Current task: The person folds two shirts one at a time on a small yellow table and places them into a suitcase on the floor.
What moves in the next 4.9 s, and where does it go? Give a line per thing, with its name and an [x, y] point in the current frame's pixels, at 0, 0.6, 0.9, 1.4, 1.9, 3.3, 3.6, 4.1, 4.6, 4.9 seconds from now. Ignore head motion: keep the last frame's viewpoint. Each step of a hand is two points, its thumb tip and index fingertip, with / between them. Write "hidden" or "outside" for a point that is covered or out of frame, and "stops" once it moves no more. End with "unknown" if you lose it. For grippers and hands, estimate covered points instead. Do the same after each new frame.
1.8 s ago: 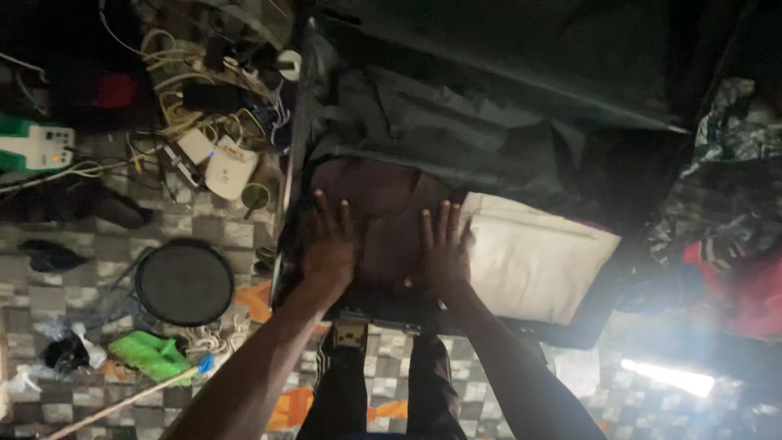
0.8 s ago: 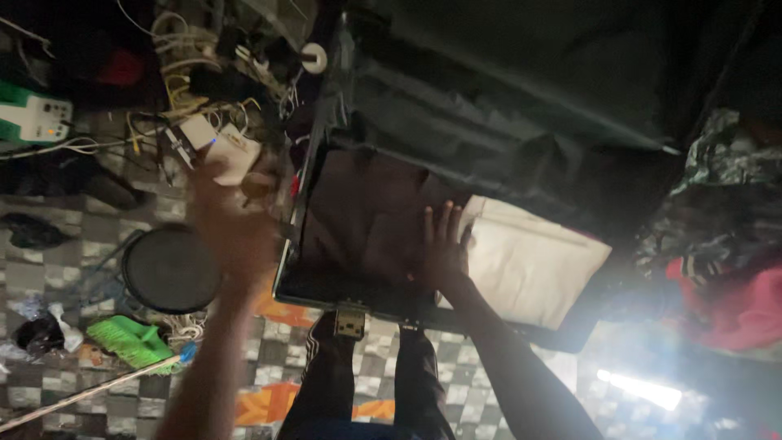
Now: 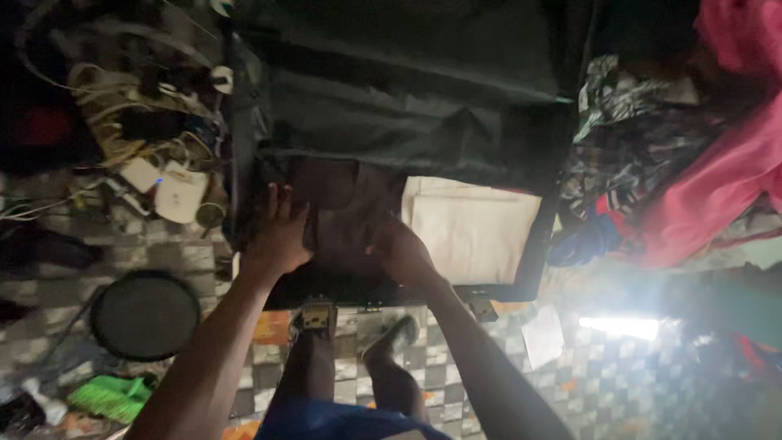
bright pink garment: [721, 171] [721, 171] [721, 171] [721, 171] [721, 171] [721, 171] [721, 171] [710, 126] [714, 146] outside
left hand: [317, 247]/[308, 196] [401, 346]/[392, 316] outside outside [364, 217]/[357, 225] [661, 192]/[642, 175] outside outside outside outside
right hand: [370, 251]/[378, 231] outside outside outside [703, 373]/[673, 338] outside outside [754, 138]/[746, 135] outside outside

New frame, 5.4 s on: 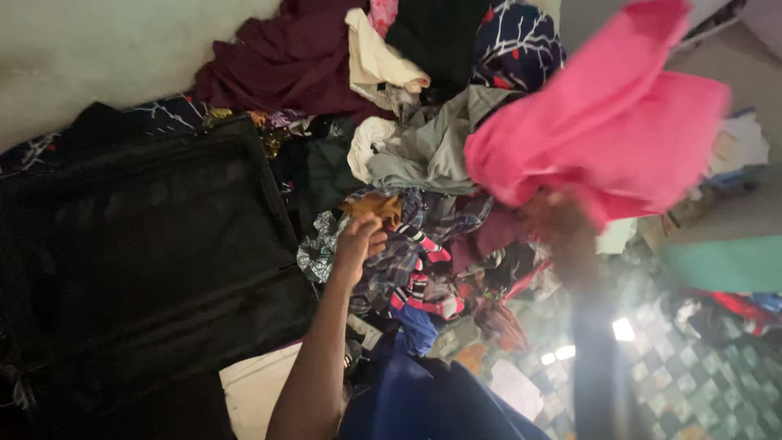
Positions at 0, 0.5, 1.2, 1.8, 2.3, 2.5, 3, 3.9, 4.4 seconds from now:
maroon shirt with patterned sleeves: [489, 235] [489, 235] [489, 235] [489, 235] [489, 235] [488, 243] [514, 236] [531, 357] outside
bright pink garment: [605, 128] [535, 172] stops
mustard yellow cloth: [373, 208] [375, 207] [391, 222] [394, 231] stops
left hand: [376, 221]/[375, 215] [396, 214]/[386, 205] [397, 238]/[397, 240] [445, 244]/[437, 240] [480, 250]/[469, 246] [489, 248]/[480, 247] [460, 285]/[457, 279] [537, 384]/[525, 361] outside
right hand: [535, 228]/[523, 214] [473, 273]/[464, 264] [458, 290]/[451, 285] [497, 260]/[485, 257] [520, 210]/[515, 209] [519, 217]/[509, 221] [517, 227]/[520, 224] outside [641, 434]/[616, 416]

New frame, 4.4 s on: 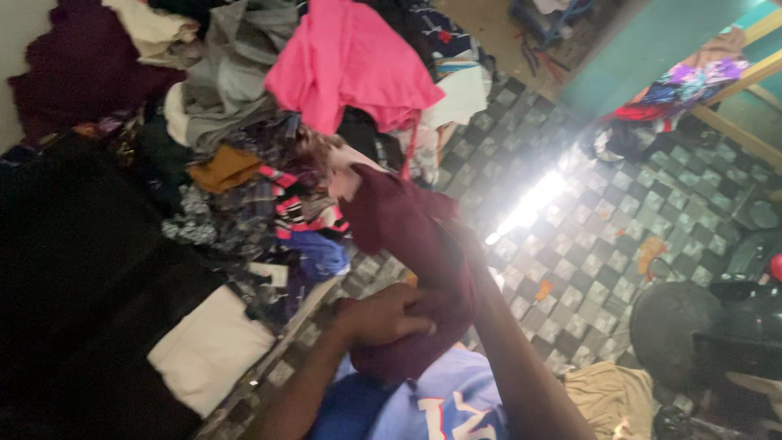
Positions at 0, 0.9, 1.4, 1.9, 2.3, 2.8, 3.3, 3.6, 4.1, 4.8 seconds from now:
maroon shirt with patterned sleeves: [413, 257] [713, 249] [776, 219] outside outside outside outside outside outside outside
left hand: [430, 327]/[444, 303] [759, 309]/[748, 294] outside outside outside outside outside outside outside outside
right hand: [448, 223]/[433, 221] outside outside outside outside outside outside outside outside outside

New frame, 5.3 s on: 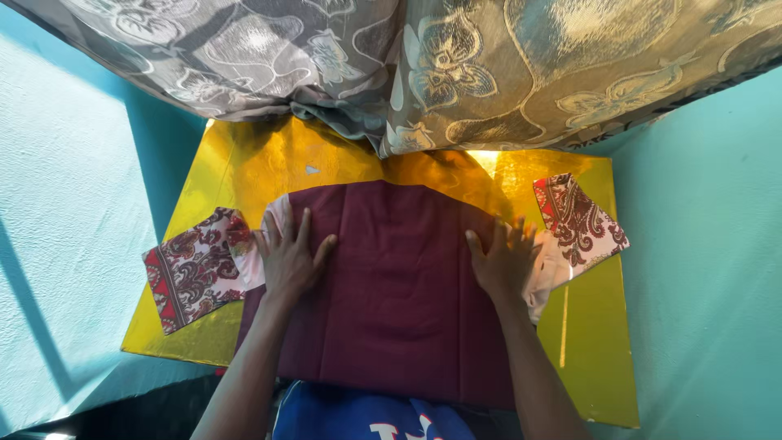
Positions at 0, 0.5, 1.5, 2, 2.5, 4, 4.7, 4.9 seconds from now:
maroon shirt with patterned sleeves: [391, 287] [381, 260] [370, 247] [362, 242] [368, 239] [380, 281] [352, 298] [362, 294]
left hand: [333, 239]/[303, 208] [323, 172]/[291, 144] [276, 104]/[268, 93] [365, 120]/[358, 103] [343, 137]/[339, 117] [399, 419]/[362, 349] [287, 319]/[266, 252] [274, 291]/[271, 229]
right hand: [471, 234]/[500, 215] [447, 168]/[461, 158] [441, 128]/[452, 128] [383, 128]/[399, 102] [407, 161]/[425, 143] [408, 221]/[424, 198] [441, 341]/[492, 337] [476, 309]/[529, 310]

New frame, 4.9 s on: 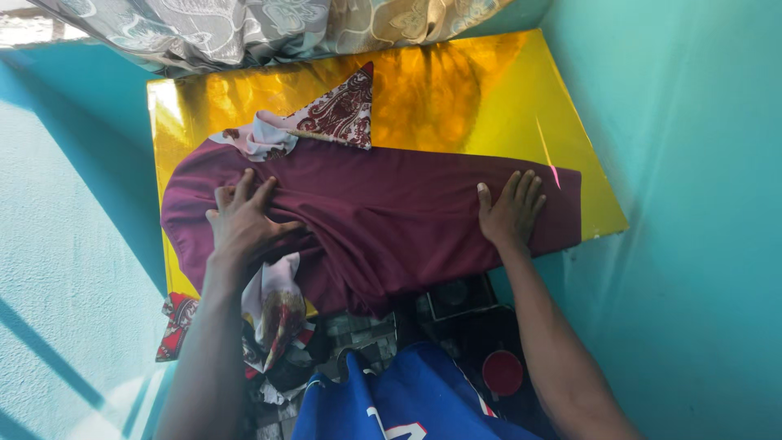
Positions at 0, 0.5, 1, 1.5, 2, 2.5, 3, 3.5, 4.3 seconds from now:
maroon shirt with patterned sleeves: [373, 220] [382, 188] [377, 180] [370, 182] [370, 199] [370, 199] [359, 193] [365, 155] [371, 157]
left hand: [302, 234]/[273, 179] [281, 163]/[219, 130] [280, 138]/[211, 113] [270, 254]/[234, 225] [210, 290]/[147, 285] [206, 353]/[221, 347] [122, 279]/[154, 279] [133, 224]/[165, 210] [392, 183]/[369, 171]
right hand: [482, 185]/[522, 171] [461, 93]/[491, 69] [447, 64]/[474, 42] [496, 201]/[512, 177] [513, 287]/[540, 234] [527, 267]/[543, 229] [578, 243]/[568, 227] [569, 143]/[579, 131] [480, 156]/[503, 132]

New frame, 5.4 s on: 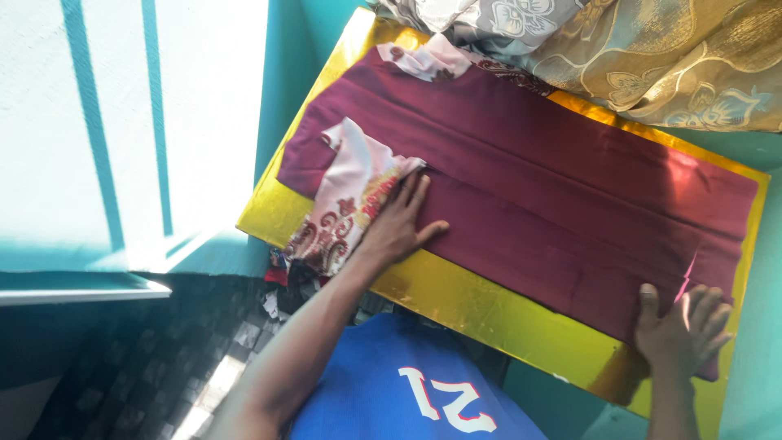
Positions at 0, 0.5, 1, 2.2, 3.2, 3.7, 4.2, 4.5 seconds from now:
maroon shirt with patterned sleeves: [513, 196] [501, 182] [503, 194] [513, 199] [522, 210] [520, 208] [532, 205] [529, 205]
left hand: [447, 225]/[422, 174] [376, 219]/[373, 196] [360, 161]/[377, 148] [410, 209]/[424, 194] [315, 193]/[291, 178] [332, 202]/[310, 181] [326, 200]/[306, 181] [323, 200]/[306, 186]
right hand: [647, 290]/[703, 286] [666, 286]/[715, 292] [458, 237]/[489, 225] [433, 207]/[415, 196] [624, 274]/[611, 262] [514, 216]/[517, 204] [473, 198]/[478, 192] [476, 184]/[481, 182]

